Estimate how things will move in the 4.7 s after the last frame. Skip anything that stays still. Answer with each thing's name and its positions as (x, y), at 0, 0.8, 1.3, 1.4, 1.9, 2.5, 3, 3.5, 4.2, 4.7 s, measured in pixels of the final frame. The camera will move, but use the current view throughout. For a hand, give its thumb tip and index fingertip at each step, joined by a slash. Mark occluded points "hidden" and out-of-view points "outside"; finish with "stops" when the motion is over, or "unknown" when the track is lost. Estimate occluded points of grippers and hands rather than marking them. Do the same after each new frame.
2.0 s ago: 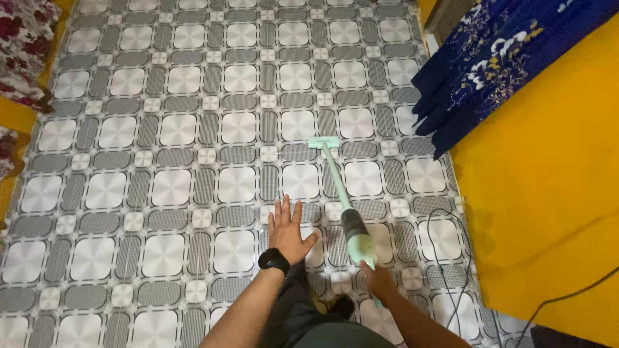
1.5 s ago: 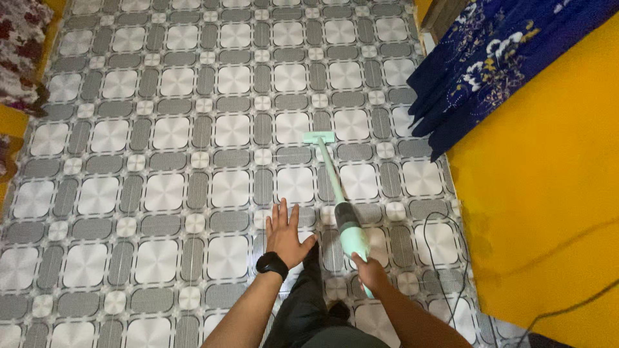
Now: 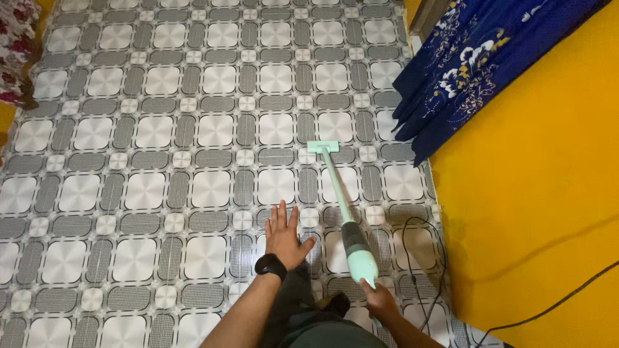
mint green stick vacuum cleaner: (350, 226) (348, 180) (361, 218) (364, 221) (361, 199) (363, 182) (363, 214) (368, 193) (357, 199) (358, 212)
left hand: (313, 240)/(293, 207) (320, 230)/(304, 195) (327, 227)/(310, 194) (327, 226)/(310, 193) (330, 225)/(312, 193) (333, 217)/(317, 184) (334, 212)/(316, 180) (330, 216)/(311, 184) (319, 216)/(300, 185) (313, 220)/(293, 189)
right hand: (363, 280)/(367, 290) (356, 216)/(359, 234) (372, 269)/(374, 291) (374, 273)/(376, 292) (370, 243)/(370, 256) (372, 223)/(377, 239) (376, 265)/(379, 286) (376, 235)/(379, 248) (366, 246)/(369, 257) (373, 263)/(375, 274)

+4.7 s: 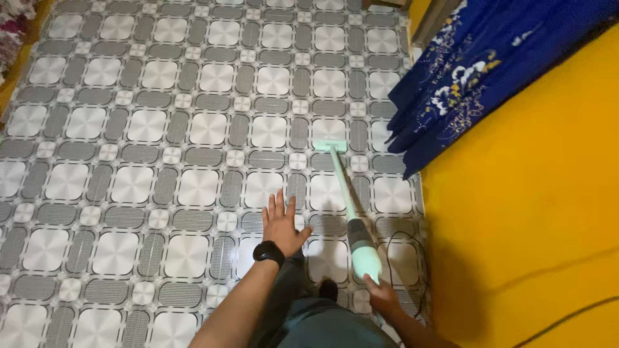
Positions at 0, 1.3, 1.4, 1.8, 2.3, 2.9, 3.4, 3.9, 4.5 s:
mint green stick vacuum cleaner: (355, 223) (332, 230) (331, 230) (326, 194) (313, 174) (316, 203) (303, 196) (304, 168) (300, 192)
left hand: (310, 230)/(292, 197) (289, 237)/(271, 203) (283, 234)/(265, 201) (269, 216)/(253, 184) (258, 203)/(244, 171) (255, 206)/(238, 174) (250, 208)/(232, 178) stops
right hand: (367, 276)/(368, 287) (338, 287)/(345, 283) (342, 281)/(348, 290) (329, 239)/(335, 247) (319, 214)/(328, 232) (328, 261)/(330, 254) (314, 239)/(325, 244) (314, 205)/(323, 219) (313, 243)/(319, 237)

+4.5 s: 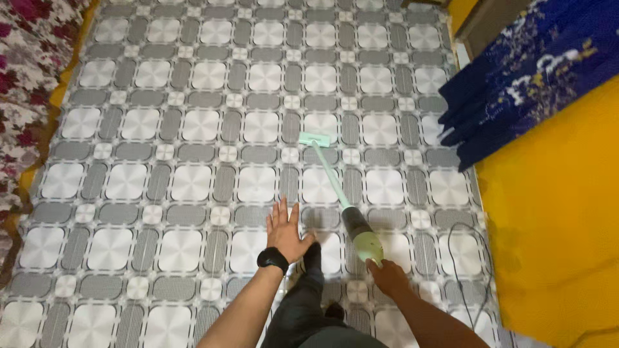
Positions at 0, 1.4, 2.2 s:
mint green stick vacuum cleaner: (351, 213) (372, 272) (468, 283)
left hand: (312, 236)/(295, 204) (320, 263)/(320, 219) (417, 279)/(425, 241)
right hand: (367, 268)/(371, 260) (359, 328)/(369, 342) (433, 313)/(438, 309)

